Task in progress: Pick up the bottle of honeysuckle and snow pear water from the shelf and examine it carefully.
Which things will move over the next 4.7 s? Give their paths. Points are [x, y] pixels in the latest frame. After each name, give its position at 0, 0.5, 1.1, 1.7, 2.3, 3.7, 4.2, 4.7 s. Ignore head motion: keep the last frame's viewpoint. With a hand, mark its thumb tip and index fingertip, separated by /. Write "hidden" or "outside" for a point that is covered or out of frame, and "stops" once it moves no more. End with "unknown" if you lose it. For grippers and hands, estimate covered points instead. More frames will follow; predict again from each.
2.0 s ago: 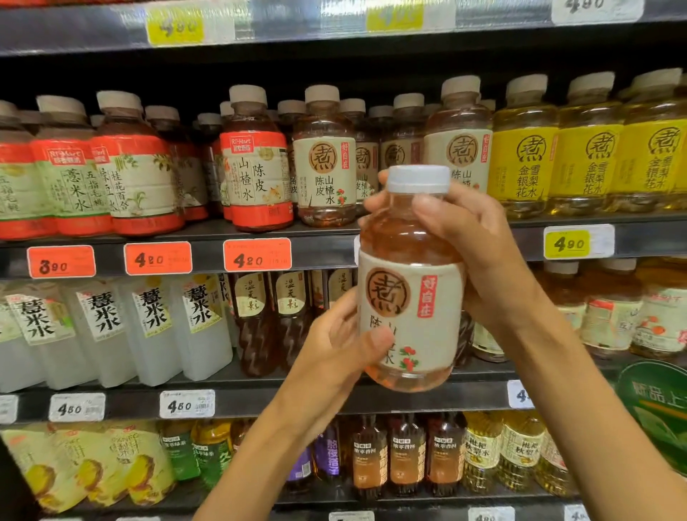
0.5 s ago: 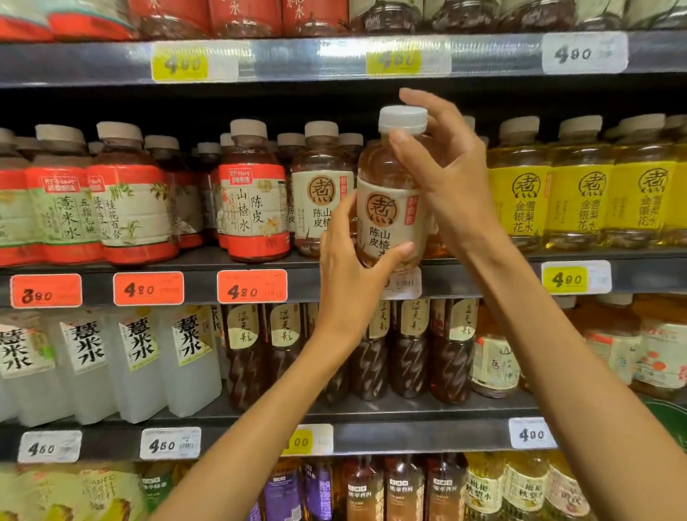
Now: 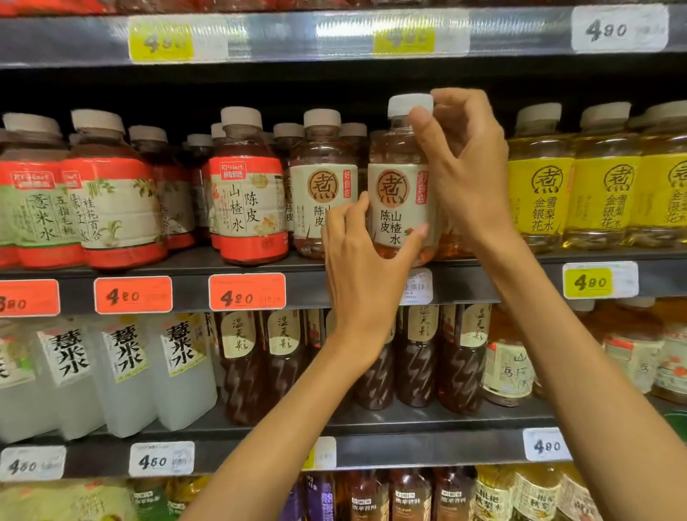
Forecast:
hawthorn drink bottle with cream label: [466, 182] [466, 182] [466, 182] [534, 181] [641, 298] [581, 337] [564, 365] [556, 381]
left hand: [424, 224]/[364, 189] [411, 235]/[359, 191] [415, 235]/[386, 171] [522, 281]/[451, 203] [666, 394]/[593, 331] [625, 362]/[582, 333] [573, 340]/[615, 356] [581, 364]/[605, 381]
right hand: [412, 115]/[429, 104] [415, 171]/[422, 131] [453, 153]/[493, 136] [494, 170]/[532, 112] [654, 164]/[594, 177] [573, 194]/[507, 213] [516, 243]/[494, 279] [510, 257]/[491, 280]

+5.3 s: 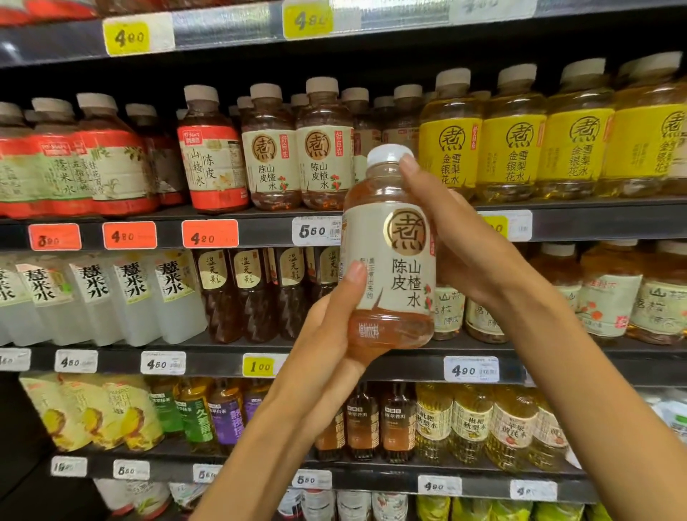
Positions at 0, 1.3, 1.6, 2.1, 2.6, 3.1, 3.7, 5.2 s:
hawthorn drink bottle with cream label: [389, 254] [394, 265] [388, 254] [385, 263] [395, 246] [388, 251] [402, 229] [389, 141]
left hand: [376, 265]/[408, 261] [405, 336]/[381, 281] [353, 274]/[392, 263] [399, 300]/[394, 275] [402, 294]/[377, 247] [385, 270]/[412, 257] [427, 305]/[406, 246] [405, 182]/[351, 131]
right hand: [394, 166]/[358, 185] [402, 197]/[376, 191] [419, 161]/[372, 176] [380, 173]/[354, 205] [390, 154]/[372, 177] [379, 160]/[362, 188] [402, 143]/[368, 155] [393, 120]/[403, 92]

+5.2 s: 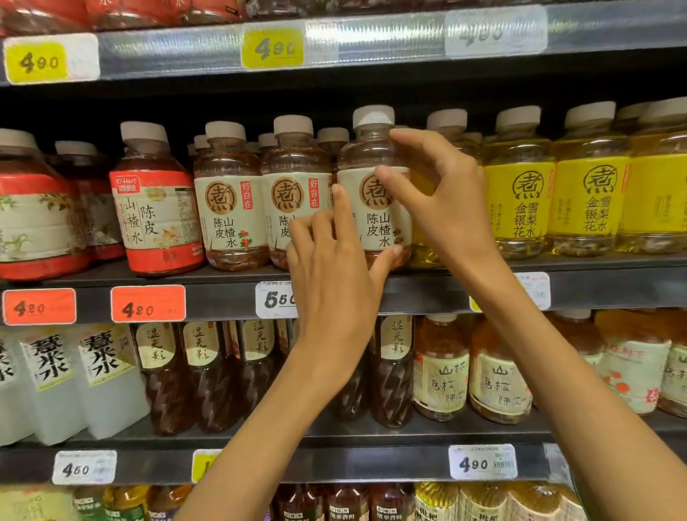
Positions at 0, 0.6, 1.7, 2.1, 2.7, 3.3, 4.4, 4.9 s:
yellow-label honeysuckle and snow pear water bottle: [447, 188] [447, 188] [454, 186] [463, 204] [447, 326] [563, 323] outside outside
left hand: [396, 239]/[328, 178] [390, 243]/[336, 195] [435, 282]/[389, 203] [496, 320]/[420, 228] [463, 469]/[424, 335] [656, 455]/[528, 345] outside unknown
right hand: [380, 167]/[390, 134] [375, 180]/[391, 134] [416, 192]/[463, 120] [450, 155]/[450, 122] [460, 193]/[413, 213] [596, 153]/[502, 198] [675, 166]/[606, 210] unknown

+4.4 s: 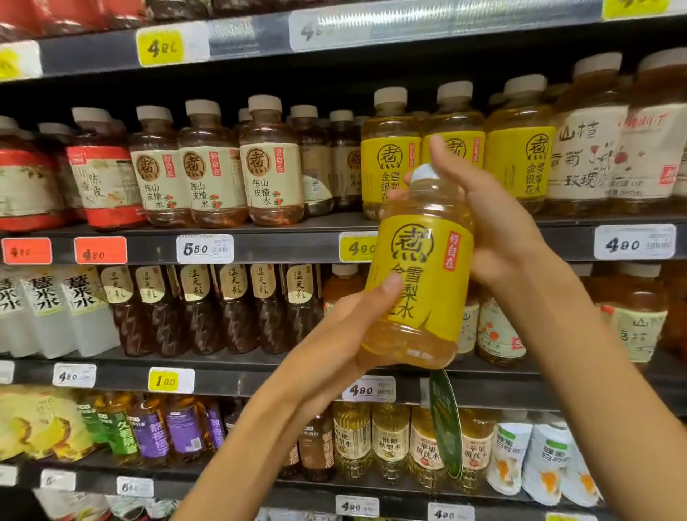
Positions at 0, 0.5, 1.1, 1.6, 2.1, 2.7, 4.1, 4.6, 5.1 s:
yellow-label honeysuckle and snow pear water bottle: [418, 271] [402, 267] [382, 262] [378, 257] [362, 246] [372, 251] [379, 274] [369, 280] [363, 293]

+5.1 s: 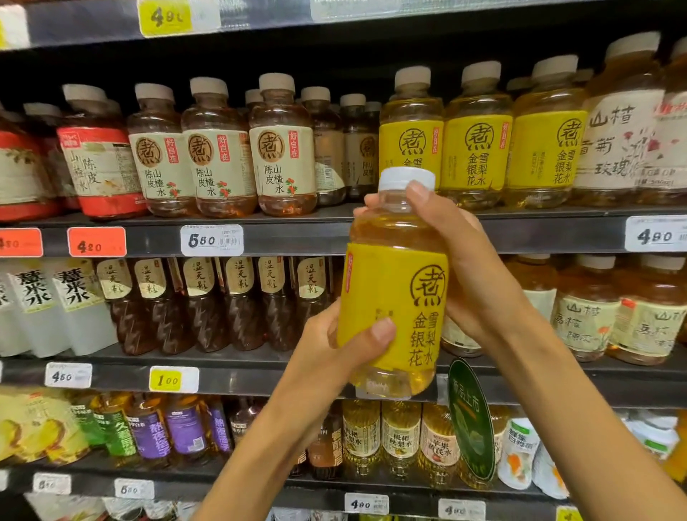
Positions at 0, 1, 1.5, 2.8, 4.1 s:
yellow-label honeysuckle and snow pear water bottle: [394, 288] [381, 352] [378, 339] [386, 330] [410, 319]
left hand: [402, 327]/[407, 295] [362, 343]/[412, 353] [402, 415]/[382, 346] [375, 363]/[399, 335] [413, 390]/[376, 315]
right hand: [403, 192]/[365, 207] [377, 256]/[355, 273] [376, 235]/[356, 254] [411, 224]/[377, 225] [440, 229]/[401, 243]

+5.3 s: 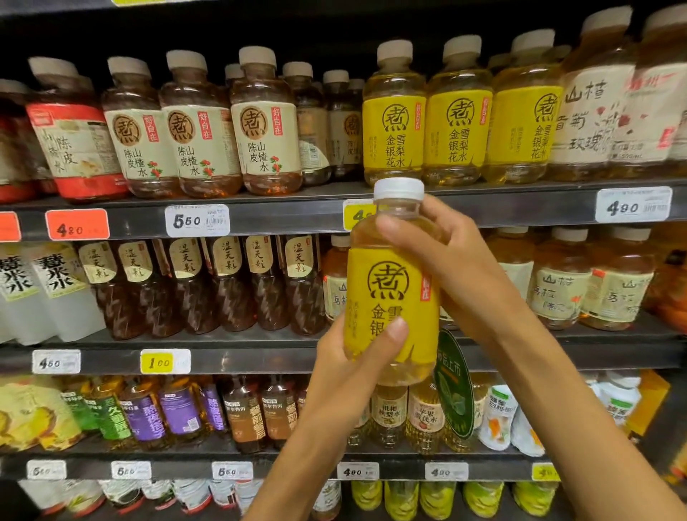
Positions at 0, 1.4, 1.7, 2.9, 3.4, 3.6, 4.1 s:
yellow-label honeysuckle and snow pear water bottle: [392, 288] [324, 126] stops
yellow-label honeysuckle and snow pear water bottle: [394, 118] [394, 118] [394, 118] [393, 112] [434, 166] [402, 281] [359, 372]
left hand: [418, 338]/[405, 303] [354, 175]/[292, 133] [351, 171]/[288, 125] [390, 190]/[342, 137] [409, 239]/[366, 186] [399, 345]/[397, 305] [323, 389]/[373, 389]
right hand: [374, 229]/[369, 206] [331, 91]/[341, 61] [333, 96]/[341, 63] [364, 113]/[420, 21] [422, 130]/[435, 102] [401, 236]/[394, 215] [393, 310]/[357, 300]

